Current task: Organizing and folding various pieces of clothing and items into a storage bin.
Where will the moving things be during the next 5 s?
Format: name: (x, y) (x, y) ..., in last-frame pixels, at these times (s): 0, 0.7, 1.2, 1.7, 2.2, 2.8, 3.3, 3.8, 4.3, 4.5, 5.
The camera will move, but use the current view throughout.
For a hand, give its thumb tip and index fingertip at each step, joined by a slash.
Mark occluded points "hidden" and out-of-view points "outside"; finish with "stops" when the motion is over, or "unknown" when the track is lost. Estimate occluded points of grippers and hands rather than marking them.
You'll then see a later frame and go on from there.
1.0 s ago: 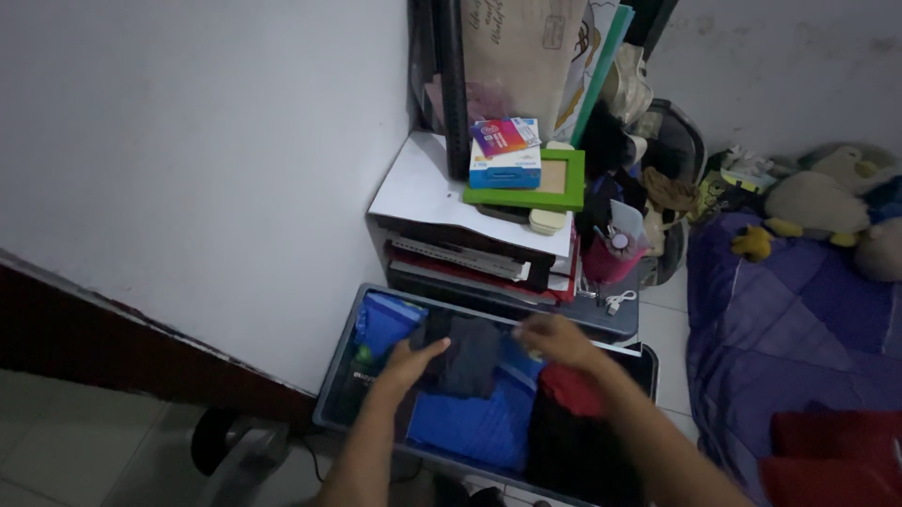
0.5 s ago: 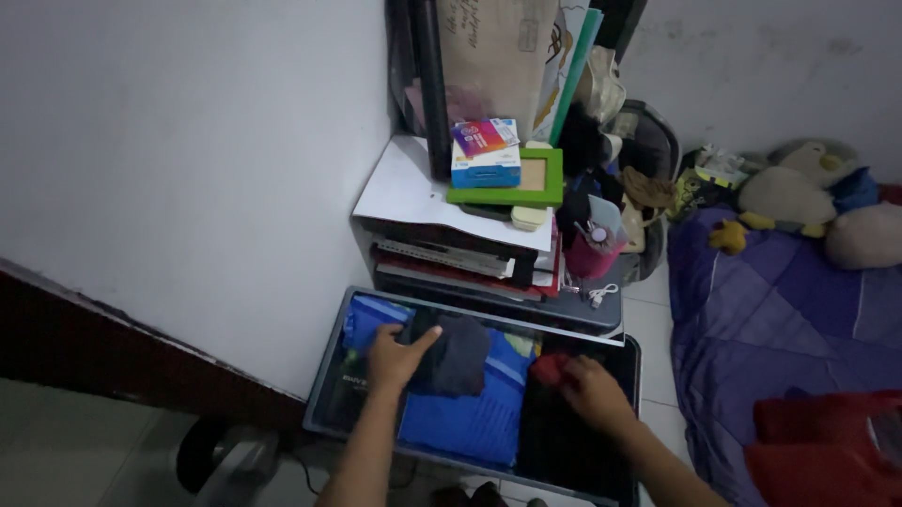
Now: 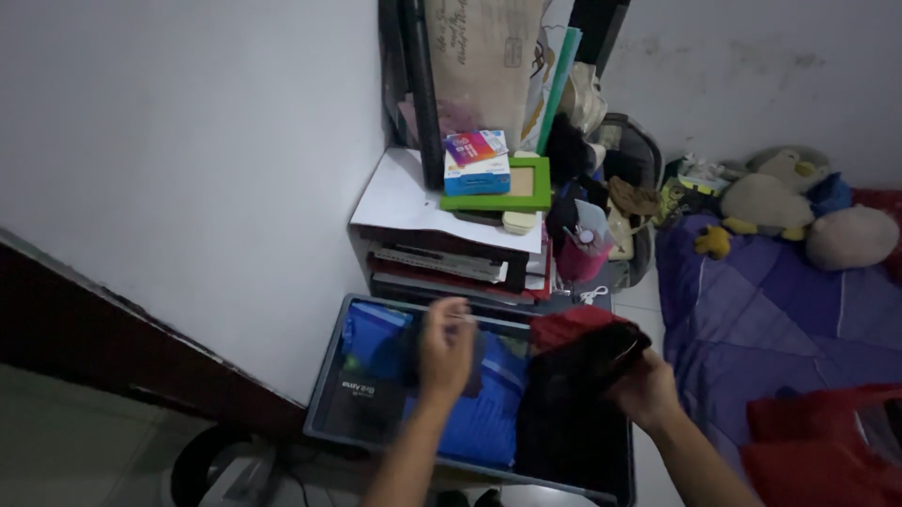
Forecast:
red underwear with black waistband: (585, 345) (556, 401) (521, 376) (546, 364) (489, 329) (453, 365) (437, 368) (451, 373) (476, 347) (529, 332) (585, 354)
left hand: (473, 319)/(463, 302) (529, 394)/(525, 365) (480, 312)/(485, 312) (441, 309)/(454, 294) (373, 218)/(381, 207) (366, 364)/(372, 356) (363, 369)/(375, 385) (422, 387)/(380, 379) (441, 361)/(418, 363) (503, 370)/(465, 330) (574, 347)/(562, 245)
right hand: (637, 347)/(617, 341) (581, 372)/(563, 369) (589, 372)/(579, 378) (664, 372)/(656, 364) (623, 311)/(618, 298) (542, 433)/(536, 418) (441, 341)/(446, 314) (428, 328)/(432, 317) (495, 301)/(502, 298) (553, 284)/(557, 283) (619, 336)/(625, 273)

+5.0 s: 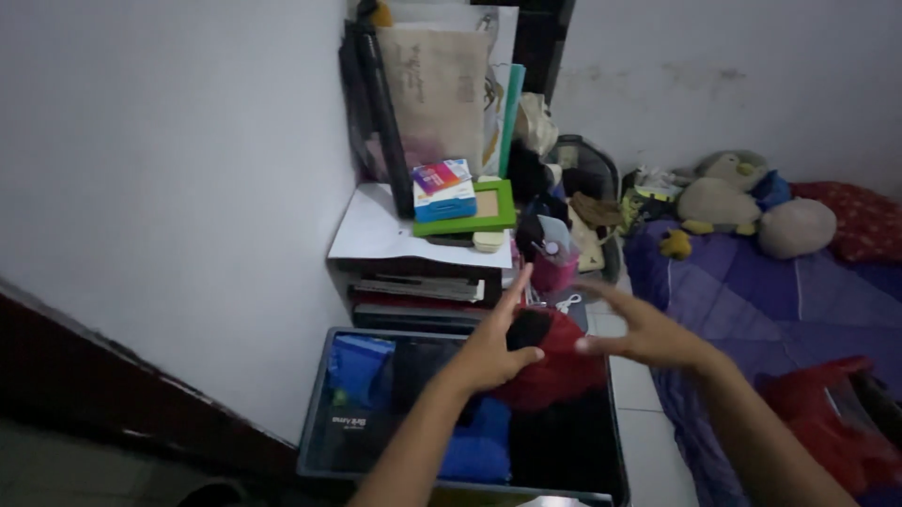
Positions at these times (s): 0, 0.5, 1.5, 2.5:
red underwear with black waistband: (550, 359) (570, 349) (560, 371) (418, 371)
left hand: (539, 353)/(519, 260) (525, 322)/(515, 273) (504, 364)/(531, 364) (389, 365)/(370, 350)
right hand: (581, 339)/(581, 281) (579, 312)/(576, 310) (545, 322)/(533, 317) (418, 344)/(411, 322)

